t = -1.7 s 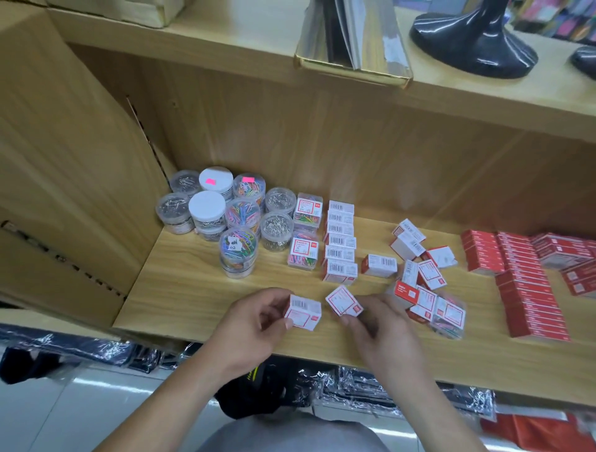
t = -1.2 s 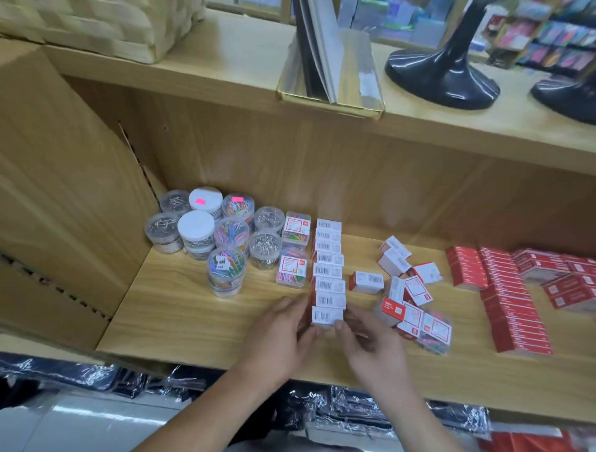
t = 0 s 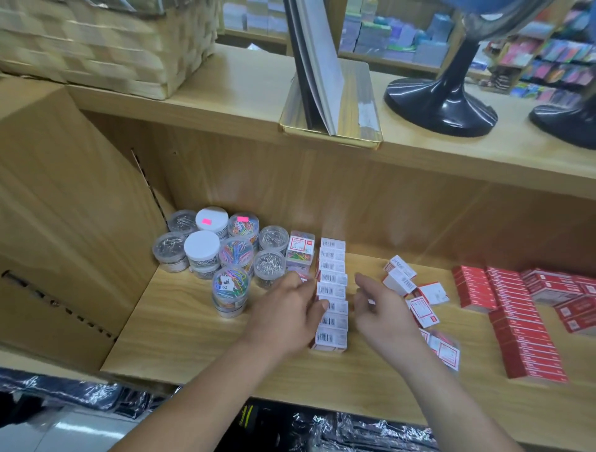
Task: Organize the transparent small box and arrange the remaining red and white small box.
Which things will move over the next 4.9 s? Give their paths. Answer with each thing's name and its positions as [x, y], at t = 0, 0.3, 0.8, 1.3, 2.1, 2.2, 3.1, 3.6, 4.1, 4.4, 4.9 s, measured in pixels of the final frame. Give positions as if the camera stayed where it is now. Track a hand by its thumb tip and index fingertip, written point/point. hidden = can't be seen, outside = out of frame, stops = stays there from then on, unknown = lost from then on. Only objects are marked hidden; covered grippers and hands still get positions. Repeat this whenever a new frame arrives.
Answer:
transparent small box of colored clips: [446, 353] [446, 353] [446, 353] [446, 353] [446, 353] [445, 354] [345, 301] [284, 309] [298, 314] [297, 285] [297, 281]
left hand: [325, 302]/[316, 288] [327, 297]/[317, 289] [326, 286]/[320, 278] [328, 286]/[321, 277] [380, 304]/[381, 286] [387, 303]/[385, 283] [311, 309]/[326, 299] [265, 314]/[279, 305] [285, 287]/[281, 269] [293, 299]/[289, 287] [288, 290]/[287, 295]
right hand: [360, 299]/[345, 290] [351, 301]/[331, 288] [341, 297]/[330, 280] [344, 300]/[331, 277] [469, 342]/[463, 326] [444, 368]/[442, 338] [326, 327]/[347, 281] [286, 339]/[285, 288] [294, 324]/[292, 289] [298, 284]/[306, 284] [323, 281]/[328, 286]

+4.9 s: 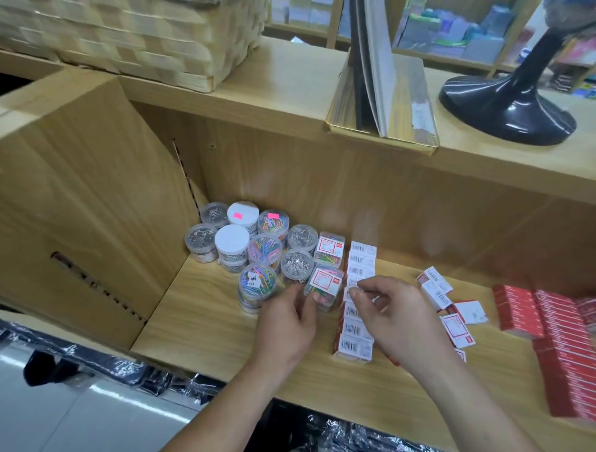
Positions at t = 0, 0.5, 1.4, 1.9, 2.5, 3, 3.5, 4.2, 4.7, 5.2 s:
red and white small box: hidden hidden hidden [414, 347] [409, 317] [367, 298] [358, 294] [367, 247] [369, 245] [369, 242]
red and white small box: [436, 358] [436, 358] [436, 358] [436, 358] [462, 365] [407, 297] [403, 295] [412, 267] [406, 265] [383, 256]
left hand: [314, 293]/[313, 298] [317, 307]/[313, 297] [308, 308]/[310, 298] [418, 335]/[407, 326] [415, 316]/[415, 293] [377, 321]/[367, 277] [359, 308]/[351, 264] [355, 249]/[362, 236] [357, 241]/[364, 234] [376, 264]/[381, 233]
right hand: [353, 289]/[357, 294] [332, 288]/[326, 271] [326, 288]/[333, 268] [466, 332]/[459, 321] [447, 369]/[446, 355] [398, 317]/[407, 303] [406, 300]/[412, 282] [420, 270]/[424, 253] [413, 269]/[414, 252] [388, 257]/[390, 230]

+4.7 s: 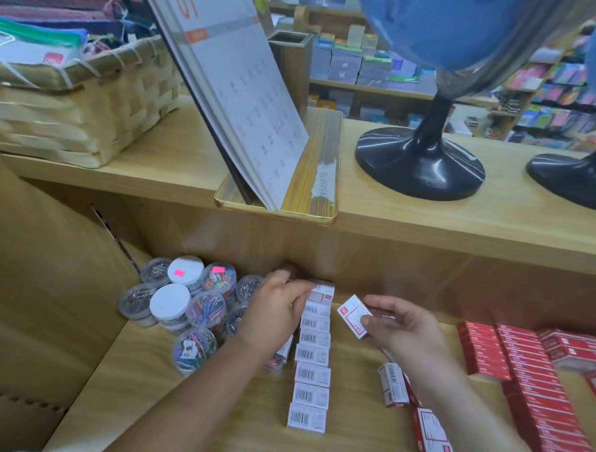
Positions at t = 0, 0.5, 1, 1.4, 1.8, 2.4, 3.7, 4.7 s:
red and white small box: [356, 316] [327, 310] [317, 302] stops
red and white small box: [394, 343] [394, 343] [394, 343] [394, 343] [394, 343] [394, 347] [290, 326] [316, 313]
red and white small box: [433, 359] [433, 359] [433, 359] [433, 359] [433, 359] [456, 368] [354, 345] [319, 334]
left hand: [307, 291]/[314, 283] [321, 319]/[324, 286] [308, 311]/[309, 290] [308, 307]/[301, 299] [367, 346]/[382, 337] [388, 352]/[397, 332] [294, 332]/[297, 296] [304, 347]/[297, 326]
right hand: [363, 320]/[362, 301] [332, 312]/[332, 282] [324, 313]/[328, 317] [321, 309]/[324, 314] [440, 352]/[430, 331] [454, 378]/[451, 361] [360, 353]/[366, 331] [323, 348]/[316, 333]

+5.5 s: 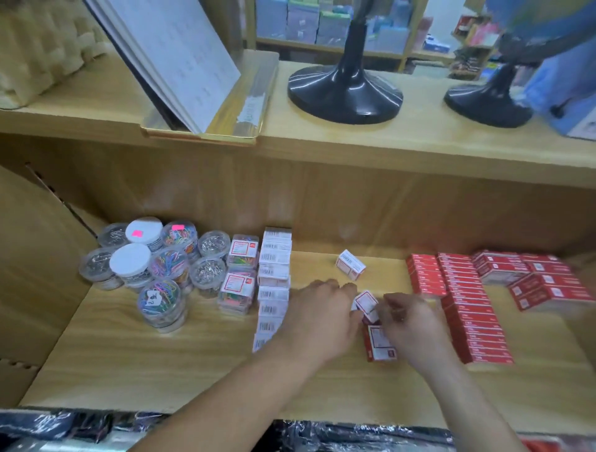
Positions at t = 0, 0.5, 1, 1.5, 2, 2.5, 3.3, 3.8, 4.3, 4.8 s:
red and white small box: [367, 306] [366, 299] [304, 295] [285, 292] [278, 291] [276, 287] stops
red and white small box: [344, 306] [340, 302] [263, 310] [254, 303] [232, 303] [272, 306] stops
red and white small box: [380, 343] [380, 343] [380, 343] [380, 343] [380, 343] [380, 343] [380, 343] [371, 339] [284, 310] [247, 322]
red and white small box: [350, 264] [350, 264] [350, 264] [350, 264] [350, 264] [350, 264] [350, 264] [350, 264] [353, 259] [328, 324]
left hand: [358, 307]/[348, 295] [341, 313]/[340, 290] [263, 329]/[260, 300] [261, 329]/[237, 274] [228, 318]/[226, 277] [262, 315]/[270, 289] [254, 313]/[256, 297] [380, 364]/[373, 354] [285, 326]/[273, 303] [252, 340]/[246, 299]
right hand: [379, 307]/[378, 312] [363, 309]/[361, 302] [310, 299]/[307, 286] [286, 298]/[290, 282] [281, 307]/[283, 284] [300, 315]/[282, 304] [301, 317]/[292, 309] [365, 328]/[374, 337] [353, 261]/[359, 259] [338, 320]/[333, 319]

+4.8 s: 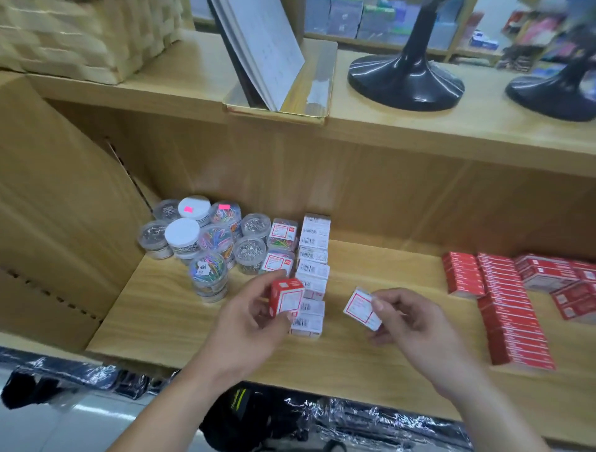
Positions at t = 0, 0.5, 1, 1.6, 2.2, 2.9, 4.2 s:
red and white small box: [287, 298] [304, 300] [305, 299] stops
red and white small box: [364, 308] [335, 328] [309, 322] stops
left hand: [291, 315]/[288, 277] [299, 310]/[300, 282] [281, 311]/[289, 282] [300, 329]/[301, 304] [297, 333]/[292, 302] [281, 288]/[293, 279] [298, 261]/[297, 269]
right hand: [375, 304]/[369, 303] [341, 337]/[349, 321] [313, 334]/[322, 315] [307, 326]/[300, 316] [305, 343]/[304, 324] [355, 308]/[333, 283] [324, 263]/[330, 293]

